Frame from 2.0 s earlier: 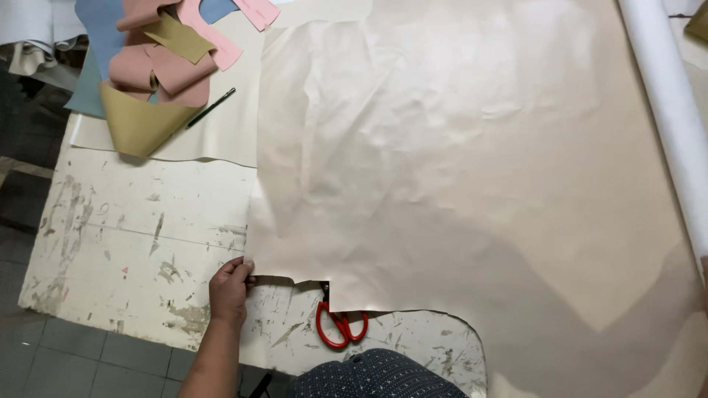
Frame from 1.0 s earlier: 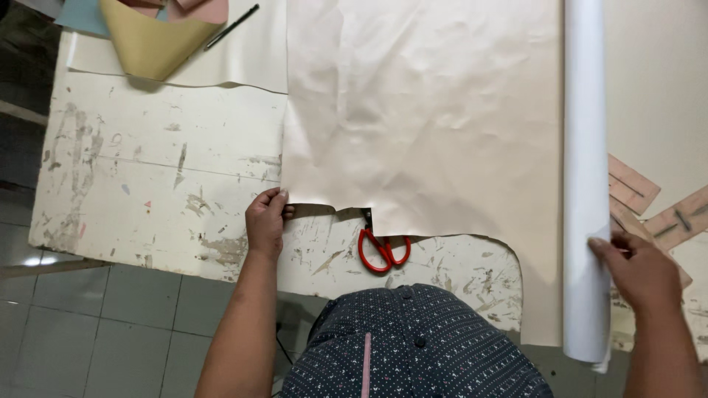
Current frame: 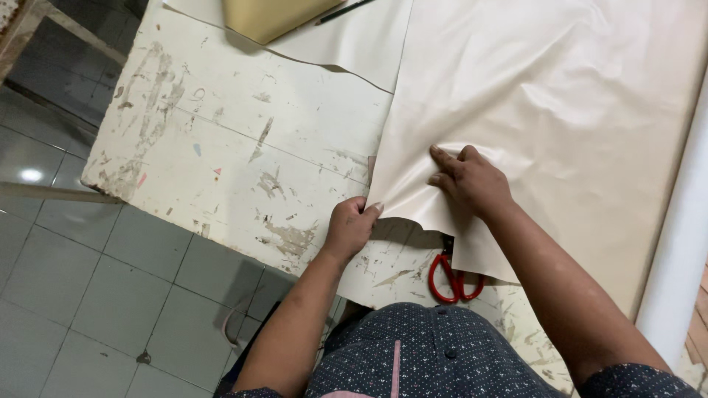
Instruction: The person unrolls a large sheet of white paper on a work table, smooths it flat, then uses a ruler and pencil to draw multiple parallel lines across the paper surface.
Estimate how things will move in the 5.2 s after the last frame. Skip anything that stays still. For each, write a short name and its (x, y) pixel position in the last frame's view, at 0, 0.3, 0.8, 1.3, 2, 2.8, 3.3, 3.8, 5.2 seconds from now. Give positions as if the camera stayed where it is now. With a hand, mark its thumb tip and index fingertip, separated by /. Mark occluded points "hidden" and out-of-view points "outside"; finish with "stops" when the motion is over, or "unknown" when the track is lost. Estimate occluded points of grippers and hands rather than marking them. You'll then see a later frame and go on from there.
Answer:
large cream sheet with white rolled end: (537, 144) (536, 147) (534, 151) (527, 165) (553, 166) (569, 252) outside (592, 186) (541, 147)
left hand: (381, 204)/(377, 218) (380, 201)/(378, 217) (375, 198)/(372, 214) (379, 206)/(369, 222) (387, 217)/(372, 209) (636, 202)/outside unknown
right hand: (429, 179)/(432, 146) (460, 210)/(462, 199) (485, 237)/(487, 222) (647, 347)/(692, 364) (607, 369)/(651, 366) outside outside (629, 288)/(616, 260) (609, 289)/(609, 295)

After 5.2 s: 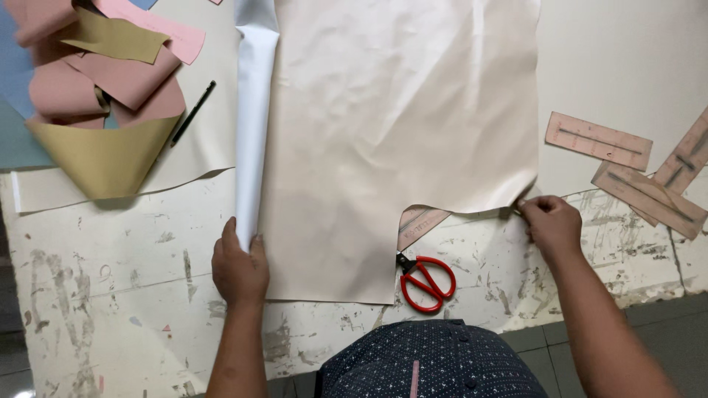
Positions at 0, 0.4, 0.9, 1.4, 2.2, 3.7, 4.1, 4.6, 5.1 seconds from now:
large cream sheet with white rolled end: (387, 122) (383, 140) (383, 135) (435, 145) (475, 128) (421, 168) (410, 169) (401, 164) (416, 174)
red-handled scissors: (421, 277) (421, 277) (431, 270) (571, 251) (570, 254) (570, 254) (559, 236) (625, 238) (636, 238)
left hand: (260, 237)/(229, 221) (225, 233)/(228, 227) (265, 262)/(262, 253) (352, 305)/(337, 293) unknown
right hand: (523, 201)/(528, 204) (616, 150)/(620, 154) (437, 287)/(441, 265) (575, 272)/(589, 252) (527, 225)/(537, 190) (536, 219)/(554, 185) (546, 241)/(555, 226) (627, 196)/(647, 199) (555, 211)/(588, 190)

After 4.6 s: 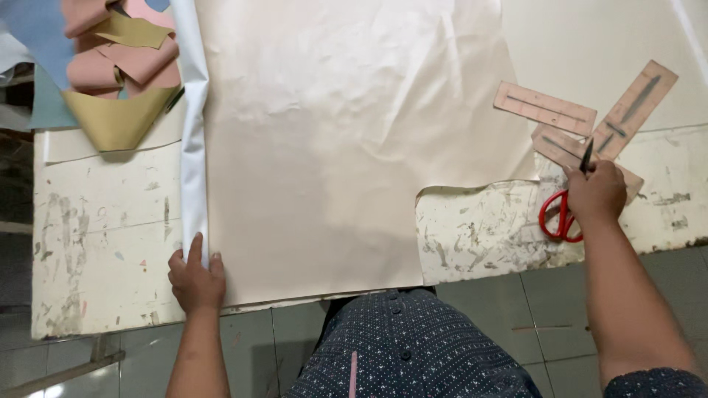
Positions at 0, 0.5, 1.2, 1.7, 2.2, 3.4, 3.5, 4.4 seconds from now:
large cream sheet with white rolled end: (348, 133) (350, 131) (326, 155) (323, 154) (329, 158) (341, 163) (339, 153) (323, 106)
red-handled scissors: (566, 205) (583, 198) stops
left hand: (218, 250)/(198, 226) (192, 265)/(182, 248) (166, 279)/(148, 278) (275, 258)/(260, 237) (302, 248)/(284, 224) (302, 240)/(280, 217) (302, 239)/(280, 217) (186, 162)/(160, 148)
right hand: (563, 160)/(586, 164) (494, 177)/(528, 158) (486, 171)/(505, 162) (486, 180)/(517, 168) (489, 182)/(516, 167) unknown

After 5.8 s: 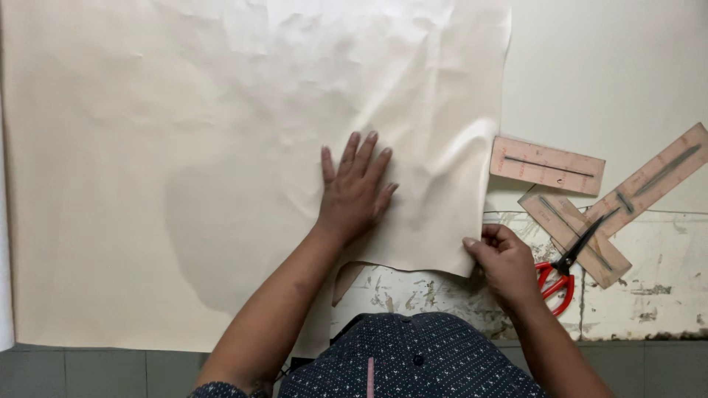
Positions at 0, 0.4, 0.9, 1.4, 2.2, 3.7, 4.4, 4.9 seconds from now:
large cream sheet with white rolled end: (260, 155) (271, 167) (275, 173) (265, 169) (259, 169) (272, 158) stops
pink slotted template with yellow streak: (575, 238) (575, 238) (575, 238) (575, 238) (575, 238) (575, 238) (572, 224) (579, 196)
left hand: (390, 185)/(383, 149) (416, 151)/(413, 115) (418, 152)/(416, 117) (370, 190)/(363, 154) (337, 236)/(317, 198) (358, 233)/(340, 201) (361, 232)/(347, 198) (368, 237)/(348, 200)
right hand: (472, 243)/(475, 236) (494, 262)/(500, 240) (487, 263)/(490, 252) (478, 261)/(486, 247) (483, 256)/(497, 244) (588, 250)/(631, 241) (574, 262)/(608, 254) (610, 243)/(610, 240)

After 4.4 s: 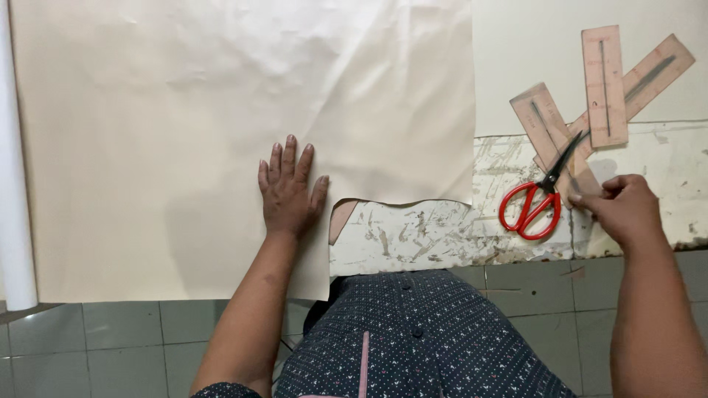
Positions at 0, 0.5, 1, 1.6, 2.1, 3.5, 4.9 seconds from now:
large cream sheet with white rolled end: (238, 133) (238, 133) (238, 133) (239, 125) (238, 119) (234, 152) (234, 152)
pink slotted template with yellow streak: (555, 142) (553, 95) (387, 184) (387, 184) (387, 184) (407, 179) (407, 181)
left hand: (328, 174)/(310, 139) (335, 179)/(310, 140) (321, 172)/(315, 141) (323, 164)/(310, 128) (323, 166)/(312, 131) (339, 185)/(346, 168) (341, 195)/(342, 175)
right hand: (563, 188)/(600, 178) (595, 147)/(595, 146) (457, 155)/(463, 146) (453, 166)/(464, 169) (459, 167)/(470, 167) (455, 194)/(463, 179) (464, 210)/(469, 192)

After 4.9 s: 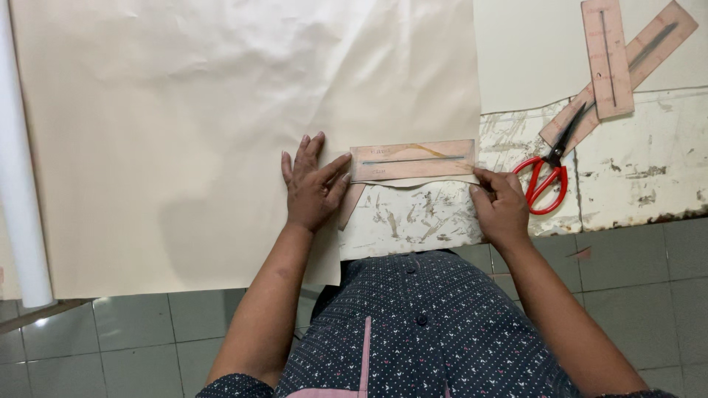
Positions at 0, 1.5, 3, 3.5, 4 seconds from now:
pink slotted template with yellow streak: (413, 160) (412, 158) (449, 155) (385, 170) (408, 167)
thin marking pen refill: (467, 167) (466, 167) (361, 158) (358, 150) (424, 150)
left hand: (348, 178)/(348, 158) (411, 192)/(414, 171) (439, 225)/(431, 190) (440, 229)/(438, 184) (442, 225)/(441, 179)
right hand: (471, 186)/(475, 169) (468, 182)/(472, 170) (352, 171)/(357, 168) (355, 151)/(358, 149) (423, 153)/(424, 147)

